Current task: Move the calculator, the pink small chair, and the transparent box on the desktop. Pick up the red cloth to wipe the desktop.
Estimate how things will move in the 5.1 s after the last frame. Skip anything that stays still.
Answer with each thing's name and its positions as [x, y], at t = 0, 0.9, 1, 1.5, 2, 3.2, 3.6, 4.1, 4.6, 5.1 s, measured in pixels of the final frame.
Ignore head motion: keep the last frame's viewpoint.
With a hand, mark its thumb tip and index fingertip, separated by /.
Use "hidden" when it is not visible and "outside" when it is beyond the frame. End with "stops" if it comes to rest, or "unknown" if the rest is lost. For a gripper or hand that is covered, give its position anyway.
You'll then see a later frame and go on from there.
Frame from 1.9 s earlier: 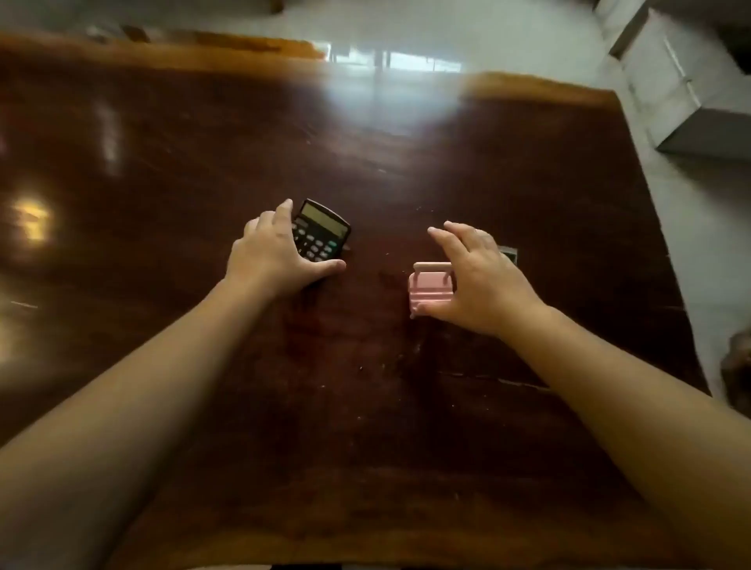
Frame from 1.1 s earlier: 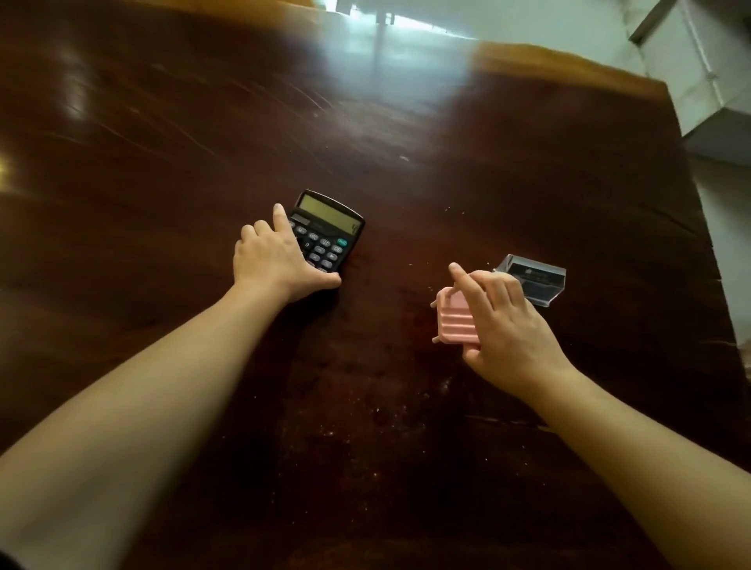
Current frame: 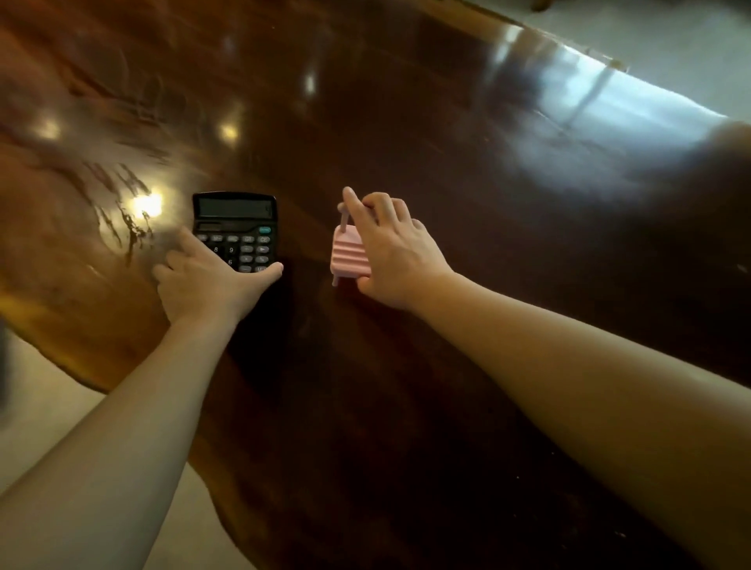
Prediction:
black calculator: [235, 241] [231, 261] stops
small pink chair: [356, 247] [318, 242] stops
transparent box: outside outside outside outside outside [427, 267] [393, 275] stops
left hand: [280, 265]/[181, 233] [415, 272]/[380, 224] [496, 304]/[462, 239] outside outside [358, 318]/[321, 284] [334, 328]/[303, 290] [589, 372]/[533, 270] unknown
right hand: [358, 281]/[352, 188] [463, 297]/[493, 219] [547, 320]/[585, 246] outside outside [436, 277]/[428, 244] [400, 283]/[389, 243] [644, 382]/[692, 303] unknown

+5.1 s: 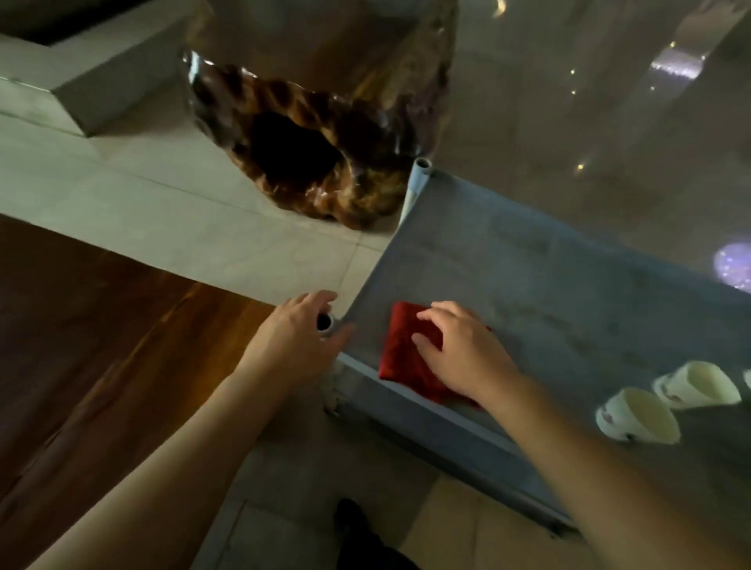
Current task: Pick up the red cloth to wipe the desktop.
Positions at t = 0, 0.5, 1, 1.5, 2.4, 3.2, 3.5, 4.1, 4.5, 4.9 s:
red cloth: [422, 350] [433, 352] [370, 338] outside outside outside outside outside outside outside
left hand: [356, 325]/[337, 290] [406, 317]/[385, 309] [337, 331]/[341, 325] outside outside outside outside outside outside outside
right hand: [415, 335]/[421, 314] [462, 336]/[478, 315] [409, 326]/[413, 324] outside outside outside outside outside outside outside

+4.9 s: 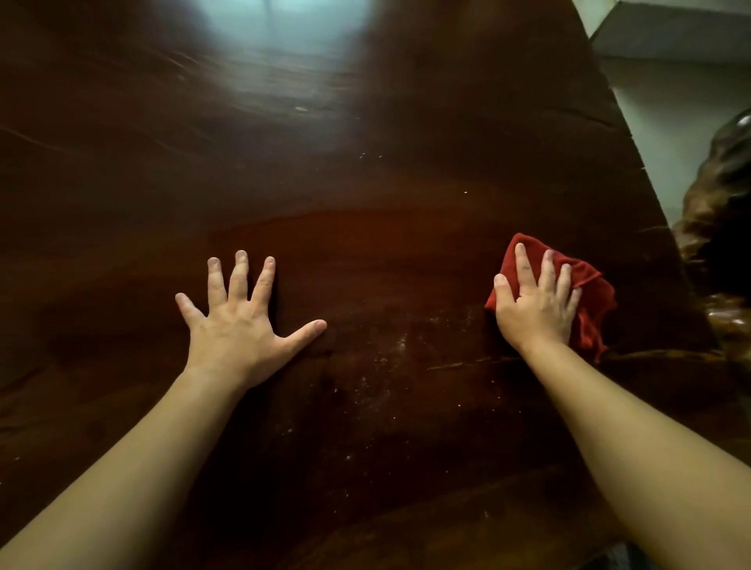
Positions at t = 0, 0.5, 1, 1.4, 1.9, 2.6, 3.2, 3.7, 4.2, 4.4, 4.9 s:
red cloth: [552, 295] [383, 327] [92, 442] [174, 435] [511, 403] [561, 460] [226, 558] outside [402, 515] [484, 497] [487, 493]
left hand: [319, 321]/[266, 256] [142, 399]/[82, 348] outside [40, 503]/outside [304, 454]/[261, 394] [368, 504]/[307, 422] outside outside outside/[168, 498] outside/[243, 468] [303, 543]/[253, 466]
right hand: [501, 277]/[526, 248] [305, 335]/[321, 288] outside [83, 529]/[65, 470] [468, 430]/[469, 380] [513, 474]/[525, 424] outside outside outside/[330, 516] [427, 542]/[438, 477] [428, 540]/[433, 462]

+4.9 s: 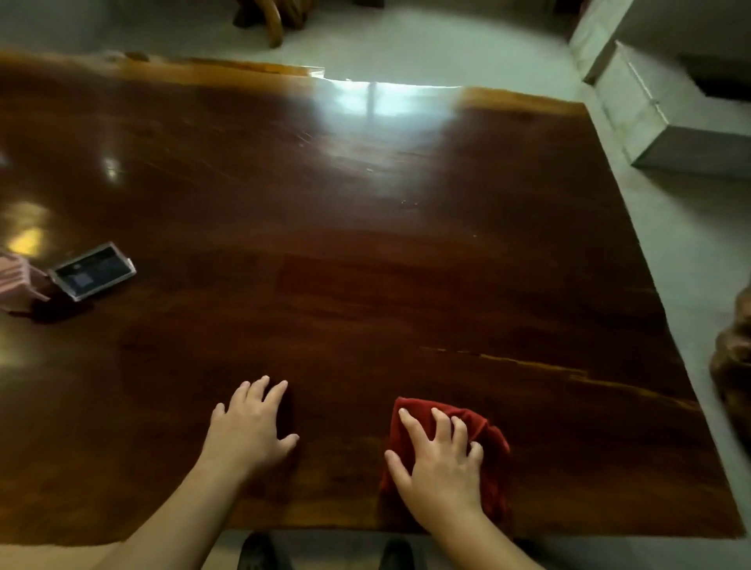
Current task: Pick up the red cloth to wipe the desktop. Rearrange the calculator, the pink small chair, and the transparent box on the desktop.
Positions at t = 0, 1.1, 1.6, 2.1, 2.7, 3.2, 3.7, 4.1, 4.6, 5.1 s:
small pink chair: [13, 281] [13, 281] [13, 274] [66, 249] [329, 212] [410, 229] [413, 233] stops
transparent box: [93, 271] [93, 271] [90, 274] [154, 254] [400, 234] [463, 247] [461, 256] stops
left hand: [301, 429]/[282, 371] outside [42, 280]/outside [92, 256]/[42, 246] [357, 227]/[313, 201] [437, 248]/[391, 216] [440, 254]/[392, 219] [356, 231]/[304, 207] [60, 256]/outside outside
right hand: [387, 452]/[405, 407] [67, 279]/[72, 247] [93, 279]/[75, 249] [157, 257]/[151, 231] [408, 238]/[404, 214] [472, 252]/[469, 228] [470, 262]/[467, 235] [429, 234]/[424, 204] [137, 249]/[145, 210] outside

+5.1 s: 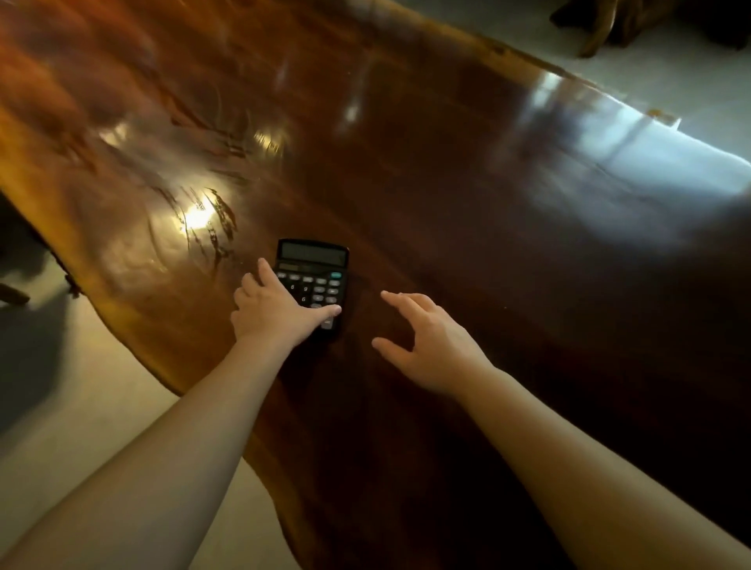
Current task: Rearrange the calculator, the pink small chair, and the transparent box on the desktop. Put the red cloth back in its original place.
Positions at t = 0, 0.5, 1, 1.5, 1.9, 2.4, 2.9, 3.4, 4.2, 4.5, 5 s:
black calculator: [309, 283] [342, 278] [604, 344] outside outside outside outside outside outside outside hidden
left hand: [340, 306]/[259, 258] [381, 308]/[307, 247] [659, 399]/[569, 304] outside outside outside outside outside unknown
right hand: [375, 339]/[384, 286] [433, 352]/[446, 298] [742, 445]/outside outside outside outside outside outside unknown

